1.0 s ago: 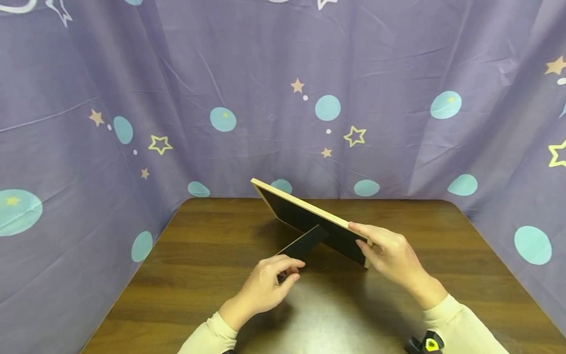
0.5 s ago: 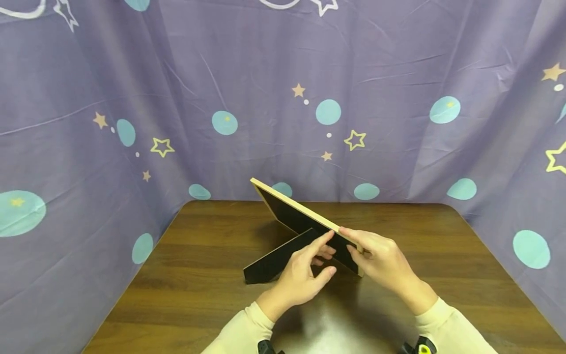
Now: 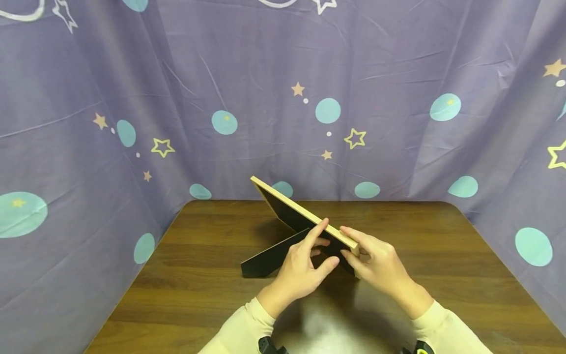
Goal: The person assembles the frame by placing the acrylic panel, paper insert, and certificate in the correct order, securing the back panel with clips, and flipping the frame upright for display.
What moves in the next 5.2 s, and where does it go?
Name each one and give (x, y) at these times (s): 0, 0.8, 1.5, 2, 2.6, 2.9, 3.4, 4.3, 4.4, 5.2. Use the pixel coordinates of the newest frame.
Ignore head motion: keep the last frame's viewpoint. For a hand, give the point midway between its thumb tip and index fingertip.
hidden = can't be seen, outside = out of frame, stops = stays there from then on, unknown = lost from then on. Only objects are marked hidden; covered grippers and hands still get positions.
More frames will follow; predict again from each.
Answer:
wooden picture frame with certificate: (306, 225) (305, 227) (305, 228) (310, 235) (312, 240) (315, 244) (317, 246) stops
left hand: (326, 239) (332, 244) (299, 247) (278, 246) (265, 241) (259, 238) (254, 227) (245, 245) (246, 247) (251, 263)
right hand: (337, 241) (333, 259) (314, 273) (333, 252) (354, 238) (365, 228) (378, 227) (376, 235) (373, 239) (371, 256)

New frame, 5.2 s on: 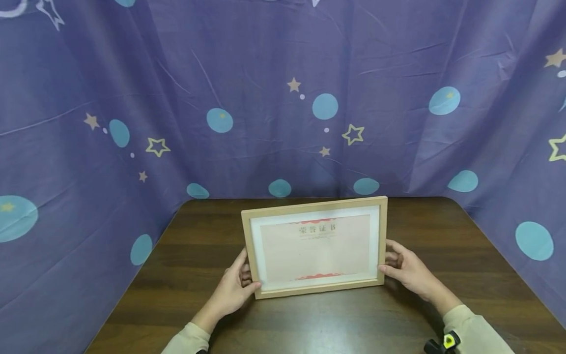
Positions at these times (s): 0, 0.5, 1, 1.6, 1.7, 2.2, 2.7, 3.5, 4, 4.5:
wooden picture frame with certificate: (317, 248) (316, 244) (318, 244) (318, 225) stops
left hand: (250, 264) (252, 261) (254, 261) (259, 237) (259, 237) (260, 237) (261, 237) (261, 237) (256, 236) (261, 243)
right hand: (371, 253) (379, 246) (375, 252) (369, 236) (369, 237) (369, 236) (370, 239) stops

